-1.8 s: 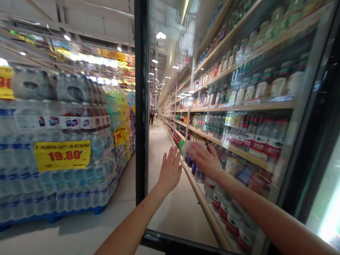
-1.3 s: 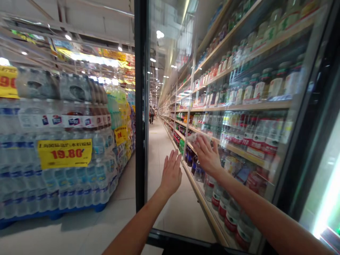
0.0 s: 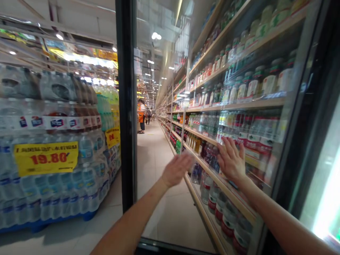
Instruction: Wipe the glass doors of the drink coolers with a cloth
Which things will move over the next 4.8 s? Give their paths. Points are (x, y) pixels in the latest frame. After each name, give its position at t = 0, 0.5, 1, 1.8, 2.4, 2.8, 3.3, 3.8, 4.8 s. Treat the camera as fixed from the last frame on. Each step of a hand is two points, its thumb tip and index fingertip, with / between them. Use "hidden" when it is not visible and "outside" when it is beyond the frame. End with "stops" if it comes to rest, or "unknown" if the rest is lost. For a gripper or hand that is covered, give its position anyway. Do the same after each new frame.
small white cloth: (189, 160) (160, 149) (155, 148) (161, 132) (196, 148) (227, 161) (244, 180) (235, 184) (223, 173)
left hand: (184, 167)/(195, 161) (166, 157)/(168, 146) (161, 156)/(162, 145) (169, 141)/(168, 128) (190, 160)/(193, 147) (179, 176)/(175, 161) (180, 180)/(177, 165) (173, 197)/(176, 183) (183, 186)/(182, 170)
right hand: (219, 155)/(218, 143) (219, 156)/(218, 143) (219, 155)/(218, 143) (222, 155)/(219, 144) (195, 173)/(193, 159) (219, 173)/(217, 163) (224, 189)/(228, 176) (219, 196)/(224, 183) (219, 184)/(217, 171)

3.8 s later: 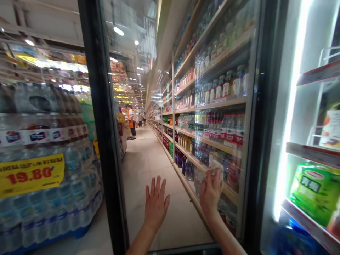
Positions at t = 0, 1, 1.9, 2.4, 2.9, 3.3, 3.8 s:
small white cloth: (215, 171) (205, 164) (228, 134) (198, 136) (211, 128) (236, 122) (230, 117)
left hand: (165, 192)/(165, 179) (172, 180)/(170, 167) (161, 161)/(155, 148) (161, 160)/(154, 148) (169, 147)/(164, 133) (171, 144)/(166, 129) (171, 144)/(165, 129)
right hand: (203, 184)/(206, 172) (202, 174)/(200, 163) (214, 147)/(218, 136) (198, 149)/(195, 138) (208, 139)/(206, 129) (223, 134)/(231, 122) (222, 130)/(227, 118)

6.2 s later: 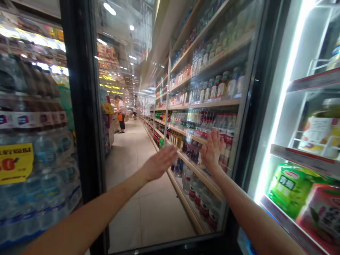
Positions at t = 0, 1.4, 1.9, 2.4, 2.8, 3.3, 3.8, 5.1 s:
small white cloth: (173, 151) (188, 141) (188, 132) (178, 129) (186, 113) (185, 87) (192, 87) (152, 87)
left hand: (167, 162)/(177, 156) (190, 147)/(189, 137) (188, 139)/(188, 130) (179, 135)/(179, 126) (189, 120)/(190, 110) (189, 92)/(187, 80) (189, 92)/(192, 83) (161, 92)/(156, 81)
right hand: (205, 144)/(208, 132) (198, 141)/(195, 130) (197, 142)/(194, 132) (197, 142)/(195, 133) (196, 138)/(193, 128) (196, 113)/(196, 102) stops

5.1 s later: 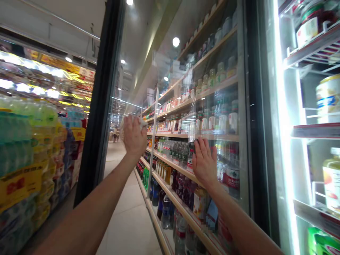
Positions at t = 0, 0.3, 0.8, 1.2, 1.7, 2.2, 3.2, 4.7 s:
small white cloth: (137, 124) (141, 133) (145, 127) (143, 134) (167, 147) (166, 151) (169, 142) (166, 83)
left hand: (150, 129)/(143, 116) (151, 140)/(149, 127) (154, 134)/(149, 120) (152, 142)/(146, 128) (166, 154)/(167, 139) (166, 157)/(168, 143) (164, 152)/(160, 133) (146, 112)/(139, 97)
right hand: (195, 155)/(194, 140) (194, 154)/(194, 140) (195, 155)/(195, 140) (195, 154)/(195, 140) (195, 154)/(195, 140) (195, 154)/(195, 140) (173, 155)/(170, 140) (166, 94)/(165, 84)

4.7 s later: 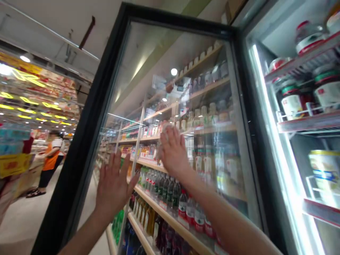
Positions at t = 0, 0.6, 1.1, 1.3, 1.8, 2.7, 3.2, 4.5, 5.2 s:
small white cloth: (167, 132) (190, 100) (176, 103) (215, 100) (171, 123) (200, 121) (144, 133) (240, 140) (182, 195)
left hand: (136, 173)/(129, 154) (149, 118)/(144, 98) (150, 117)/(144, 97) (150, 117)/(144, 96) (148, 117)/(145, 101) (140, 167)/(136, 145) (135, 168)/(133, 145) (135, 168)/(134, 146) outside/(113, 244)
right hand: (166, 147)/(166, 134) (177, 109)/(181, 100) (184, 113)/(180, 101) (199, 109)/(206, 101) (178, 134)/(175, 119) (192, 136)/(198, 119) (150, 141)/(142, 127) (236, 157)/(243, 140) (185, 225)/(172, 208)

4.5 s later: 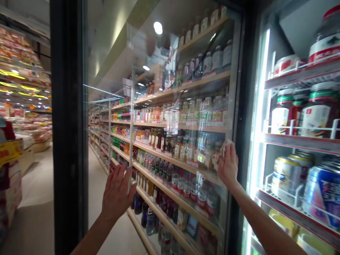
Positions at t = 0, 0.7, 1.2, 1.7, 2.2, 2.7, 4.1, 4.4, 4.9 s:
small white cloth: (226, 149) (175, 195) outside outside outside outside outside outside outside
left hand: (135, 181)/(131, 170) (132, 243)/(127, 237) outside unknown
right hand: (220, 162)/(228, 150) (176, 214)/(167, 205) outside unknown

